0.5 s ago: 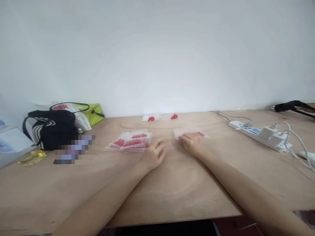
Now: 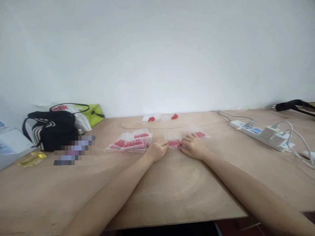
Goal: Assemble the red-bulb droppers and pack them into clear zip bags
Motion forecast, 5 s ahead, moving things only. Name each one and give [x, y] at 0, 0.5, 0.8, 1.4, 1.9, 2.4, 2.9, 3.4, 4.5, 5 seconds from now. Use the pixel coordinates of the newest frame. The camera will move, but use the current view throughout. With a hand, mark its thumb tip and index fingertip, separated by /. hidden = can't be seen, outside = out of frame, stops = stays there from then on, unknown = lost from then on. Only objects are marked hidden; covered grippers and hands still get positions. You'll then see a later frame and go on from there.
clear zip bag of red-bulb droppers: [173, 140] [171, 139] [171, 139] [168, 139] [170, 139] [169, 138] [169, 146] [173, 150] [126, 138] [126, 138]
clear zip bag of red-bulb droppers: [199, 134] [199, 134] [199, 134] [199, 134] [199, 134] [199, 134] [199, 134] hidden [174, 142] [173, 139]
left hand: [167, 147]/[169, 147] [165, 147]/[166, 148] [166, 146]/[167, 146] [172, 148]/[171, 149] [166, 145]/[166, 146] [163, 142]/[163, 143] [164, 149]/[164, 144] [169, 151]/[167, 144] [168, 149]/[168, 142] [166, 147]/[167, 148]
right hand: [179, 148]/[180, 145] [182, 143]/[185, 147] [181, 144]/[184, 148] [175, 147]/[175, 148] [180, 145]/[179, 147] [183, 141]/[181, 145] [186, 142]/[185, 140] unknown

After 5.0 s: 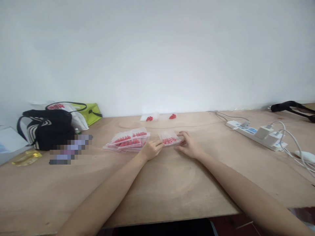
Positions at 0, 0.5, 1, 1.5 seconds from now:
right hand: [176, 147]/[177, 137] [168, 145]/[168, 146] [166, 146]/[167, 148] [179, 141]/[178, 143]

